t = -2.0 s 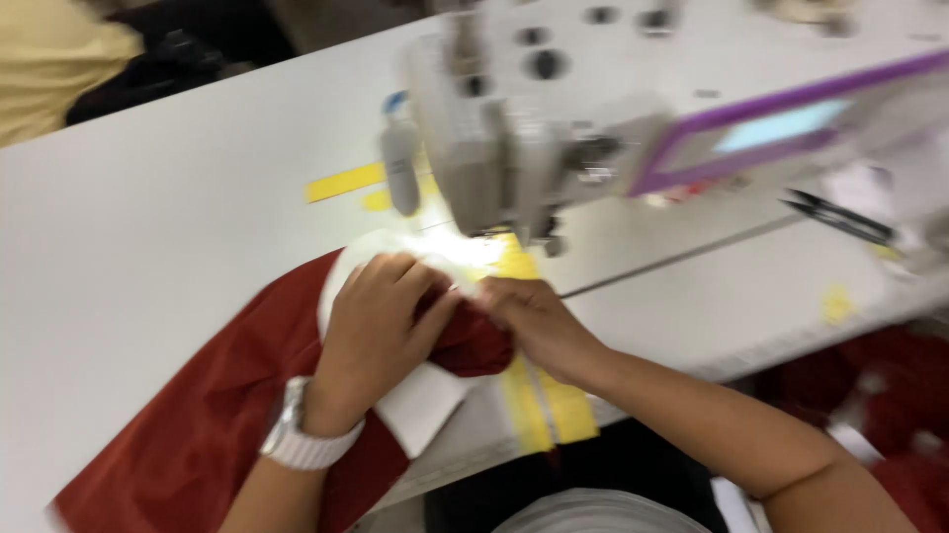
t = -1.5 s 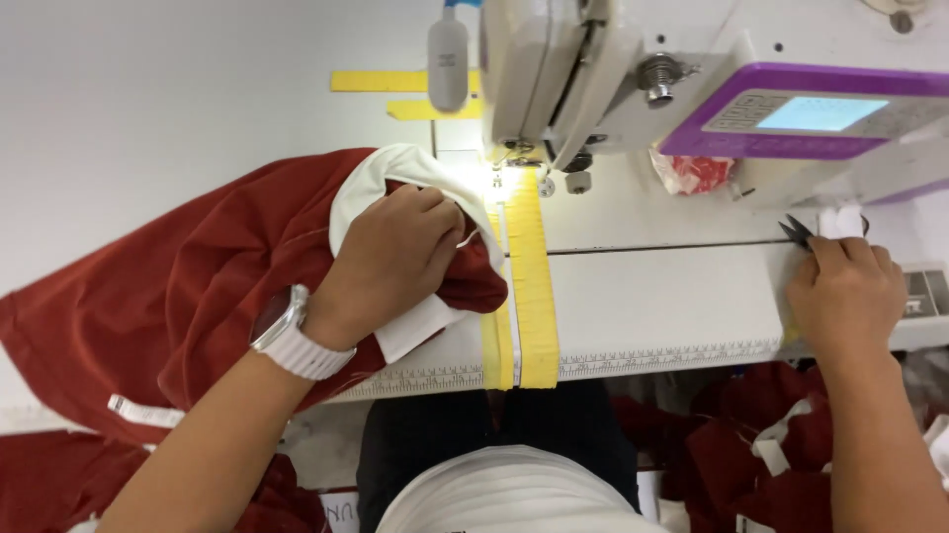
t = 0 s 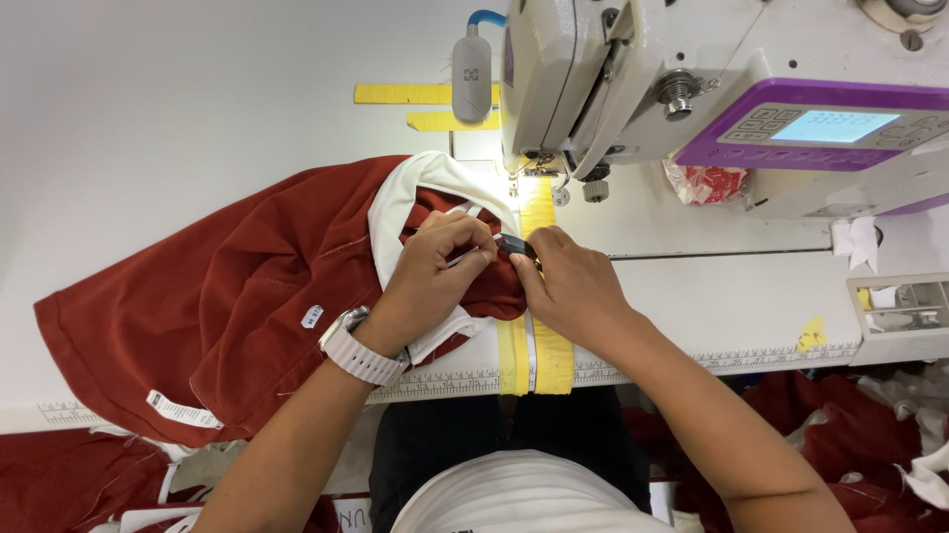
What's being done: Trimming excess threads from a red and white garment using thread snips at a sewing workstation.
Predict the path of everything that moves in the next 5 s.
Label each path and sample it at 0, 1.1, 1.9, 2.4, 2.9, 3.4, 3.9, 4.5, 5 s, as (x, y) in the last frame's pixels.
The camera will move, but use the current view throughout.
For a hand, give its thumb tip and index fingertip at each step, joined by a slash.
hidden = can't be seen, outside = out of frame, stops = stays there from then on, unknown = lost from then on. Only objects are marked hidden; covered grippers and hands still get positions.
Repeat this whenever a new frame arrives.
red garment with white collar: (289, 289) (269, 266) (299, 272) (279, 295) (323, 307) (285, 301) (321, 316) (385, 340) (374, 322)
black and yellow thread snips: (517, 246) (505, 224) (532, 201) (537, 240) (543, 287) (550, 344) (530, 304) (496, 250) (475, 217)
left hand: (489, 254)/(494, 261) (432, 189)/(420, 201) (442, 214)/(454, 206) (392, 172)/(405, 133) (321, 218)/(434, 198) (351, 167)/(393, 152) (419, 291)/(434, 279) (412, 235)/(422, 234) (357, 350)/(376, 332)
right hand: (519, 258)/(531, 259) (468, 245)/(481, 193) (470, 231)/(469, 228) (427, 418)/(399, 381) (432, 339)/(392, 303) (461, 332)/(478, 249) (434, 310)/(449, 282) (472, 282)/(464, 283) (429, 219)/(458, 178)

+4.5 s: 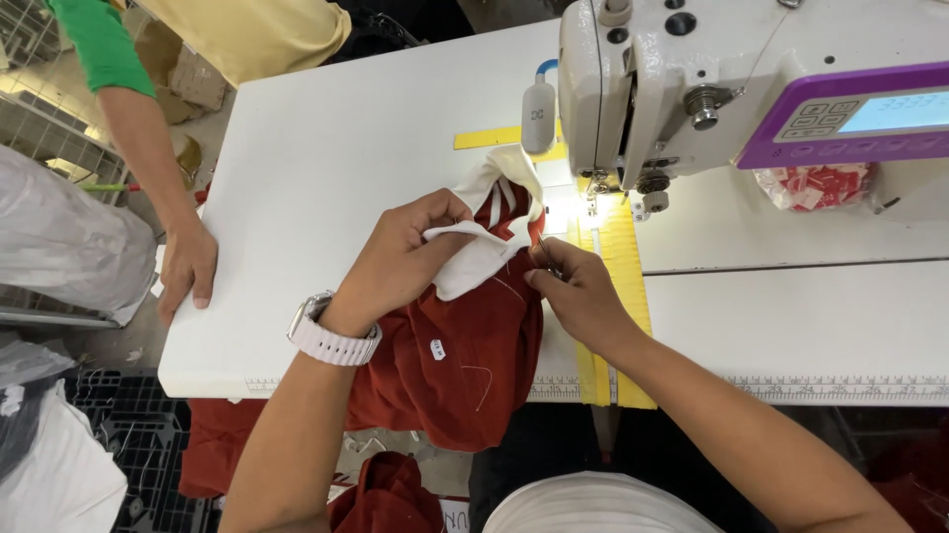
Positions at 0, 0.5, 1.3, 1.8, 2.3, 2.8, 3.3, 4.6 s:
red garment with white collar: (452, 318) (451, 310) (392, 234) (333, 232) (396, 239) (384, 224) (383, 216) (414, 219)
black and yellow thread snips: (529, 242) (520, 218) (554, 254) (524, 233) (558, 266) (547, 263) (551, 253) (577, 230)
left hand: (465, 229)/(474, 229) (437, 333)/(452, 318) (510, 225)/(515, 236) (418, 176)/(422, 177) (526, 209)/(526, 184) (502, 201)/(527, 156) (499, 206)/(528, 201) (535, 211)/(551, 202)
right hand: (531, 277)/(524, 278) (499, 227)/(524, 191) (510, 254)/(522, 257) (500, 244)/(483, 245) (557, 268)/(538, 229) (530, 253)/(508, 222) (541, 237)/(525, 196) (564, 230)/(601, 242)

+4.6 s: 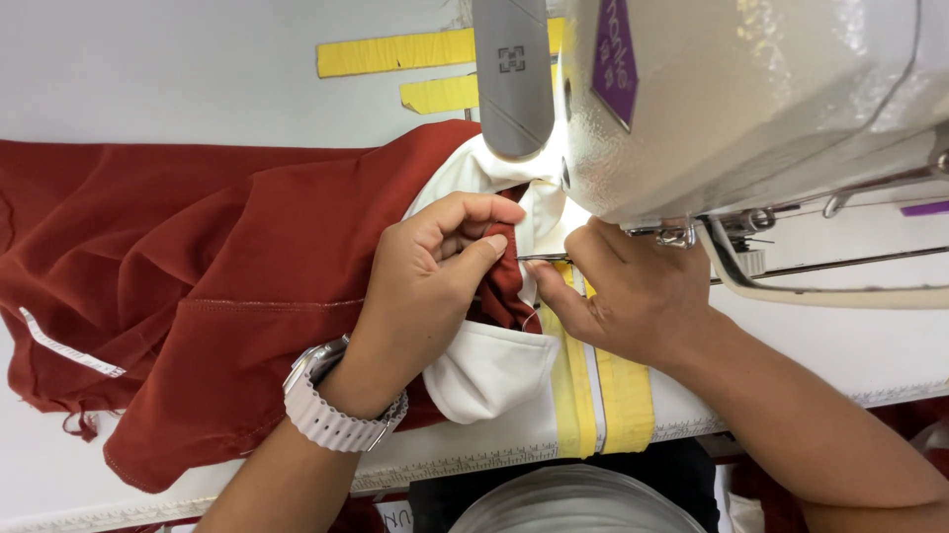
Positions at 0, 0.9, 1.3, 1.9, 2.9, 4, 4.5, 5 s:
red garment with white collar: (267, 289) (268, 291) (270, 288) (275, 272) (276, 270) (279, 274) (283, 276) (289, 280)
black and yellow thread snips: (559, 258) (562, 248) (562, 246) (563, 231) (560, 231) (555, 232) (558, 233) (563, 235)
left hand: (499, 245)/(525, 226) (502, 244)/(524, 223) (515, 255)/(523, 226) (496, 211)/(516, 187) (500, 223)/(520, 199) (504, 221)/(522, 204) (505, 231)/(529, 208) (507, 231)/(531, 208)
right hand: (540, 261)/(596, 276) (540, 249)/(603, 271) (544, 247)/(603, 267) (537, 233)/(598, 258) (541, 228)/(593, 257) (531, 224)/(590, 263) (539, 244)/(568, 225) (545, 245)/(571, 245)

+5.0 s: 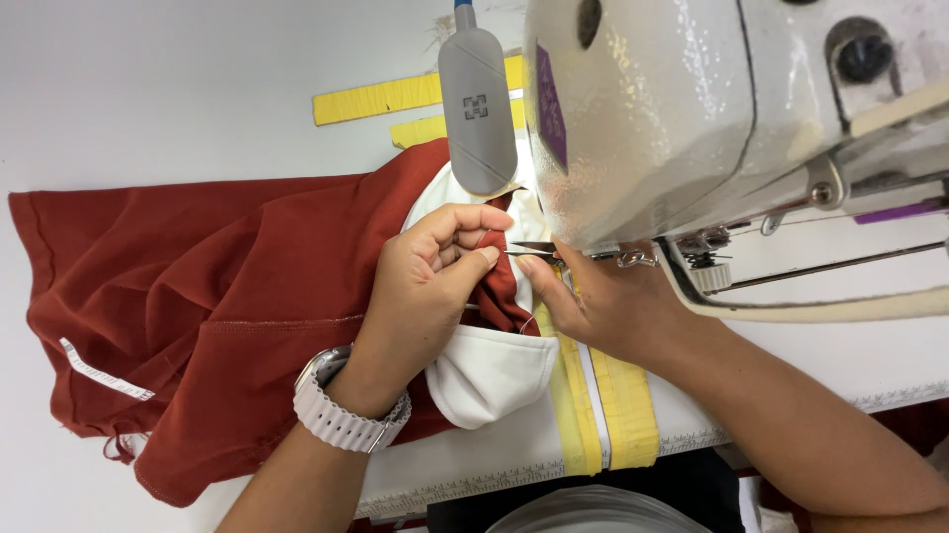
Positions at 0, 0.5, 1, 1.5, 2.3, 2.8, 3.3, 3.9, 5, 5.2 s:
left hand: (491, 252)/(512, 229) (497, 255)/(516, 221) (507, 257)/(528, 227) (508, 263)/(526, 239) (511, 267)/(529, 240) (511, 268)/(533, 240) (508, 266)/(530, 238) (517, 272)/(540, 246) (508, 265)/(527, 229) (509, 265)/(529, 231)
right hand: (531, 262)/(558, 260) (525, 261)/(552, 253) (536, 269)/(559, 277) (537, 275)/(563, 282) (533, 261)/(568, 274) (529, 260)/(567, 273) (531, 272)/(564, 285) (532, 266)/(567, 277) stops

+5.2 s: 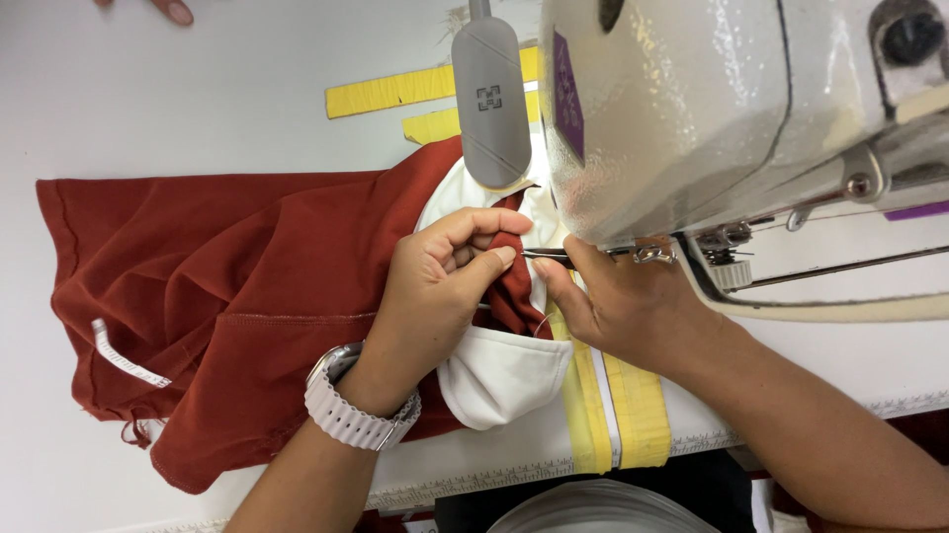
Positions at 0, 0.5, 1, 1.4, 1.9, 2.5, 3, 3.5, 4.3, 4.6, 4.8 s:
right hand: (546, 260)/(579, 270) (540, 265)/(575, 275) (546, 265)/(561, 265) (550, 268)/(557, 254) (548, 269)/(561, 263) (543, 265)/(577, 278) (549, 262)/(579, 274) (554, 279)/(593, 288) (556, 274)/(586, 275) stops

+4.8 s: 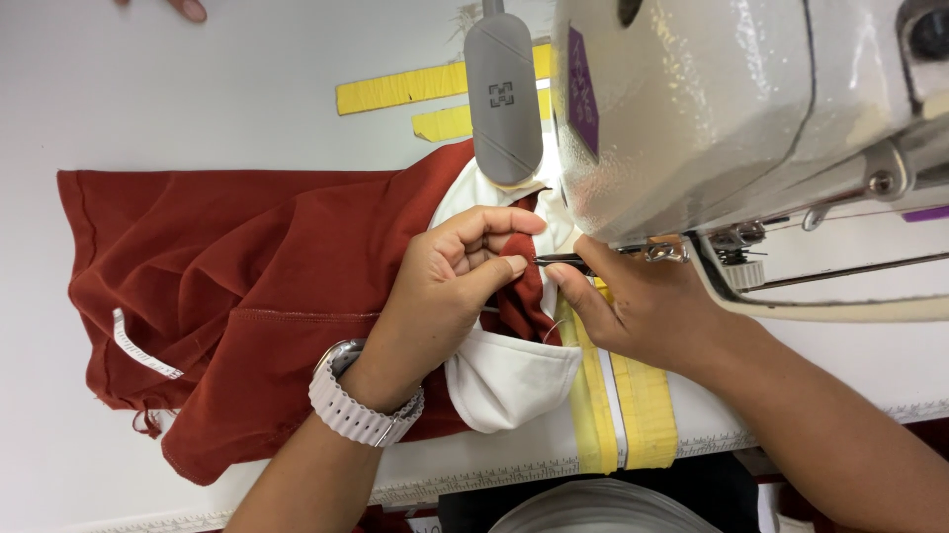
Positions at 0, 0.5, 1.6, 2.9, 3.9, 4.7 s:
black and yellow thread snips: (574, 262) (571, 263) (593, 298) (602, 311) (594, 274) (576, 275)
left hand: (525, 265)/(544, 222) (526, 265)/(545, 222) (525, 263)/(541, 223) (533, 257)/(543, 225) (528, 263)/(532, 229) (523, 263)/(529, 237)
right hand: (561, 267)/(591, 281) (560, 271)/(591, 285) (547, 294)/(568, 264) (556, 269)/(553, 261) (584, 288)/(586, 282) (574, 292)/(576, 272)

